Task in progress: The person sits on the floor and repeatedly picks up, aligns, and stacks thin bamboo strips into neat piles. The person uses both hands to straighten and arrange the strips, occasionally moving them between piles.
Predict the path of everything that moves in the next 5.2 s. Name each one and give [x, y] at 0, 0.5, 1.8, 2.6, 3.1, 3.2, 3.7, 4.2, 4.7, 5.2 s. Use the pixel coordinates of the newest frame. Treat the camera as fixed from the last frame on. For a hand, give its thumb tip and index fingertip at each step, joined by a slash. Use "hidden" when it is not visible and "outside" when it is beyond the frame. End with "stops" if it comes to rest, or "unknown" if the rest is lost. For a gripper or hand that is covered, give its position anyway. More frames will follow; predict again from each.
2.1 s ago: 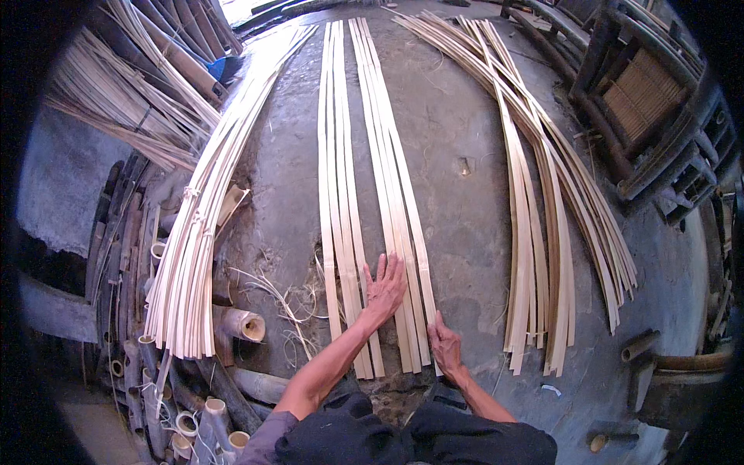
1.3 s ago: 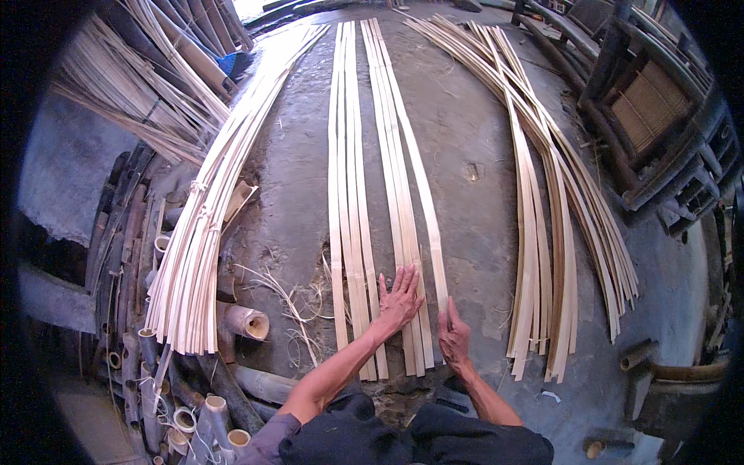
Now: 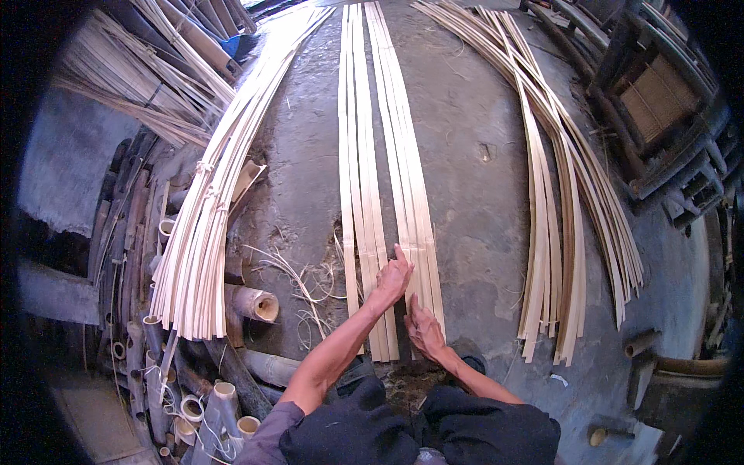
thin pale bamboo strip: [344, 169] [344, 169] [344, 169] [345, 167] [373, 163] [378, 163] [406, 154] [432, 167] [432, 166] [421, 162]
left hand: [413, 266]/[393, 246] [392, 271]/[376, 251] [397, 271]/[381, 258] [357, 242]/[354, 241] [387, 255]/[381, 250] [392, 257]/[385, 253] [420, 243]/[414, 237] [437, 285]/[432, 261] [431, 294]/[428, 268] [392, 257]/[396, 253]
right hand: [405, 316]/[416, 292] [394, 323]/[395, 302] [395, 326]/[403, 297] [382, 326]/[384, 300] [392, 327]/[393, 304] [395, 326]/[396, 303] [420, 316]/[428, 294] [451, 304]/[461, 284] [446, 307]/[460, 285] [399, 316]/[410, 294]

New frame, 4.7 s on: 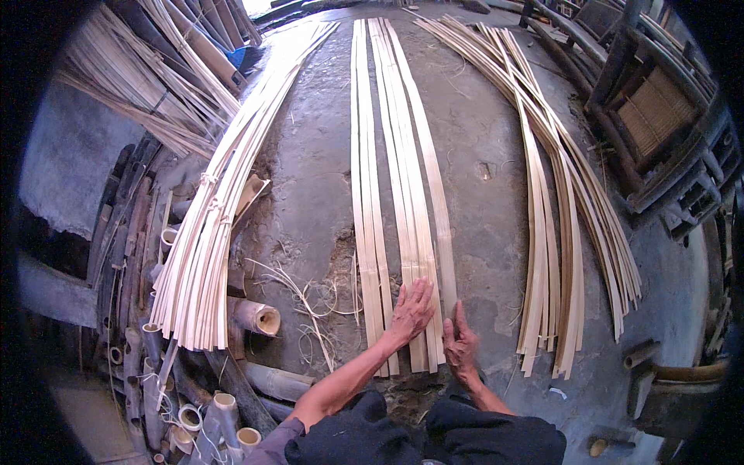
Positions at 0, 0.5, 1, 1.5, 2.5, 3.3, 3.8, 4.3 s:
thin pale bamboo strip: [395, 181] [393, 178] [376, 182] [339, 181] stops
thin pale bamboo strip: [374, 181] [374, 181] [374, 181] [374, 181] [392, 182] [432, 181] stops
left hand: [433, 310]/[430, 284] [395, 273]/[399, 269] [391, 269]/[395, 274] [346, 279]/[338, 270] [408, 283]/[405, 265] [444, 323]/[443, 296] [443, 325]/[439, 296] [442, 322]/[437, 292]
right hand: [448, 322]/[462, 301] [401, 331]/[412, 310] [398, 330]/[404, 306] [393, 340]/[397, 316] [410, 331]/[414, 326] [451, 314]/[460, 298] [453, 317]/[461, 300] [447, 319]/[454, 299]

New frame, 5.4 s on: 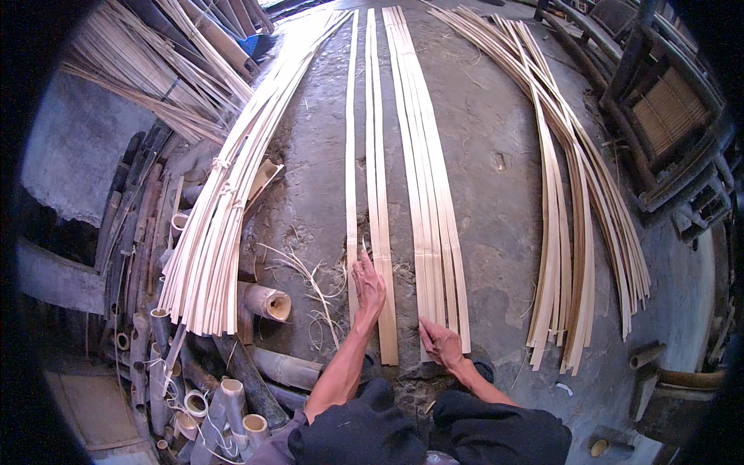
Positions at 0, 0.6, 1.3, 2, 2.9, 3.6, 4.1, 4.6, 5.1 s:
thin pale bamboo strip: [371, 170] [371, 170] [356, 169] [412, 167] [448, 169] stops
thin pale bamboo strip: [380, 170] [380, 170] [380, 170] [380, 170] [380, 170] [380, 170] [380, 170] [397, 169] [460, 159]
left hand: [376, 276]/[361, 252] [374, 259]/[361, 255] [357, 247]/[355, 246] [390, 259]/[386, 253] [457, 314]/[459, 287] unknown
right hand: [422, 332]/[421, 321] [416, 340]/[413, 332] [408, 330]/[406, 323] [432, 305]/[430, 300] [469, 288]/[476, 273] [464, 296]/[469, 278] [464, 300]/[472, 282] [419, 315]/[419, 305] [474, 289]/[484, 273]

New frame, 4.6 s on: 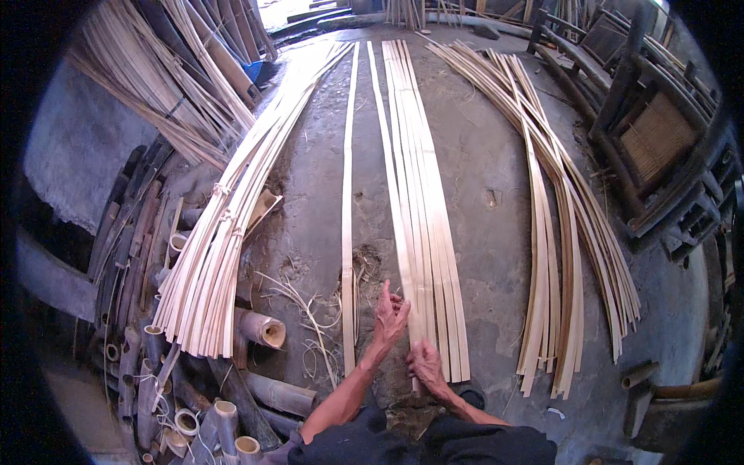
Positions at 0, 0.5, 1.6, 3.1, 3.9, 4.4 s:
thin pale bamboo strip: [346, 208] [346, 208] [352, 202] [393, 208] [397, 213] [397, 205]
thin pale bamboo strip: [394, 206] [454, 197] [460, 211] [451, 211] stops
left hand: [409, 302]/[389, 282] [397, 309]/[391, 295] [356, 305]/[341, 287] [408, 313]/[397, 299] [408, 323]/[390, 301] [409, 327]/[391, 303]
right hand: [412, 345]/[412, 336] [466, 321]/[476, 306] [464, 331]/[472, 317] [402, 367]/[408, 340] [407, 367]/[405, 354] [463, 338]/[474, 321]

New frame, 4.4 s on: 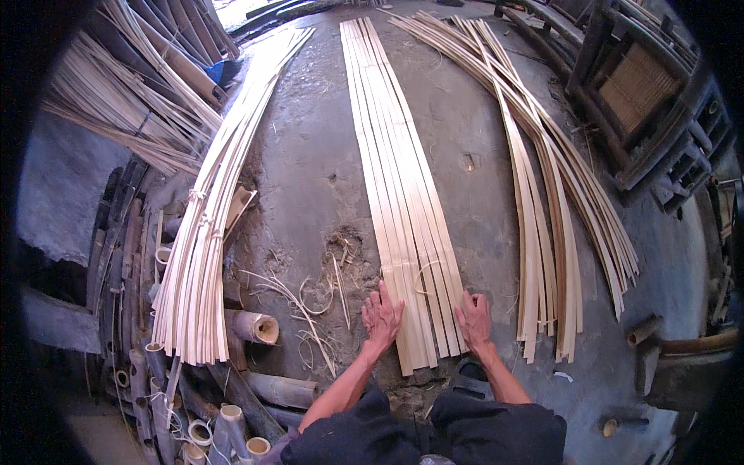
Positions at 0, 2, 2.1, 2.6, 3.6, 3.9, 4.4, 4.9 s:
thin pale bamboo strip: [370, 181] [366, 182] [369, 176] [419, 175] [417, 175] [418, 175] [420, 178] [421, 181]
left hand: [401, 304]/[379, 282] [385, 273]/[392, 273] [397, 268]/[402, 268] [436, 297]/[432, 274] [441, 317]/[439, 295] [441, 317]/[437, 294] [444, 315]/[438, 287] [437, 317]/[427, 285]
right hand: [458, 309]/[467, 290] [395, 341]/[403, 313] [404, 336]/[413, 310] [453, 308]/[459, 288] [447, 317]/[455, 297] [448, 316]/[455, 297] [453, 315]/[459, 296] [444, 318]/[449, 299]

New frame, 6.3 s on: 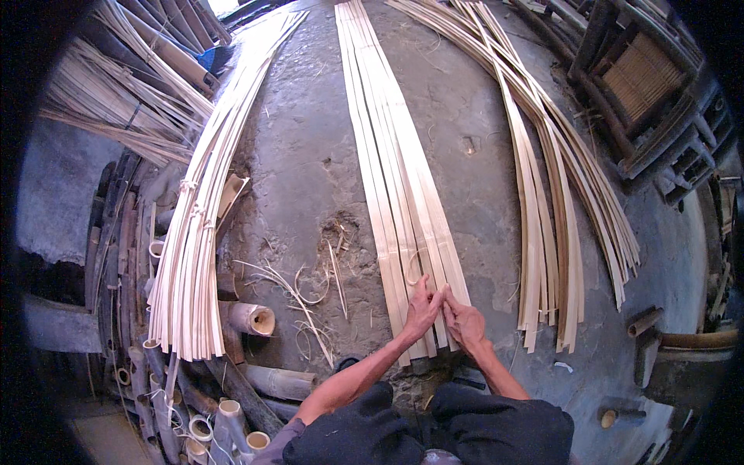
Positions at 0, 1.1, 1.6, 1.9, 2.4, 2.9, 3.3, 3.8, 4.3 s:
thin pale bamboo strip: [423, 160] [435, 162] [425, 161] [426, 160] [426, 164] [427, 161] [435, 164] [438, 155] [541, 137]
left hand: [442, 292]/[433, 277] [458, 295]/[459, 287] [444, 294]/[442, 286] [443, 295]/[432, 271] [441, 302]/[437, 269] [450, 301]/[455, 275] [449, 303]/[451, 275] [450, 303]/[451, 275] [443, 305]/[444, 276]
right hand: [444, 311]/[451, 286] [473, 291]/[465, 291] [463, 293]/[456, 297] [458, 294]/[456, 295] [454, 294]/[461, 306] [455, 293]/[465, 302] [472, 285]/[472, 282] [472, 286]/[479, 277] [553, 273]/[560, 266]

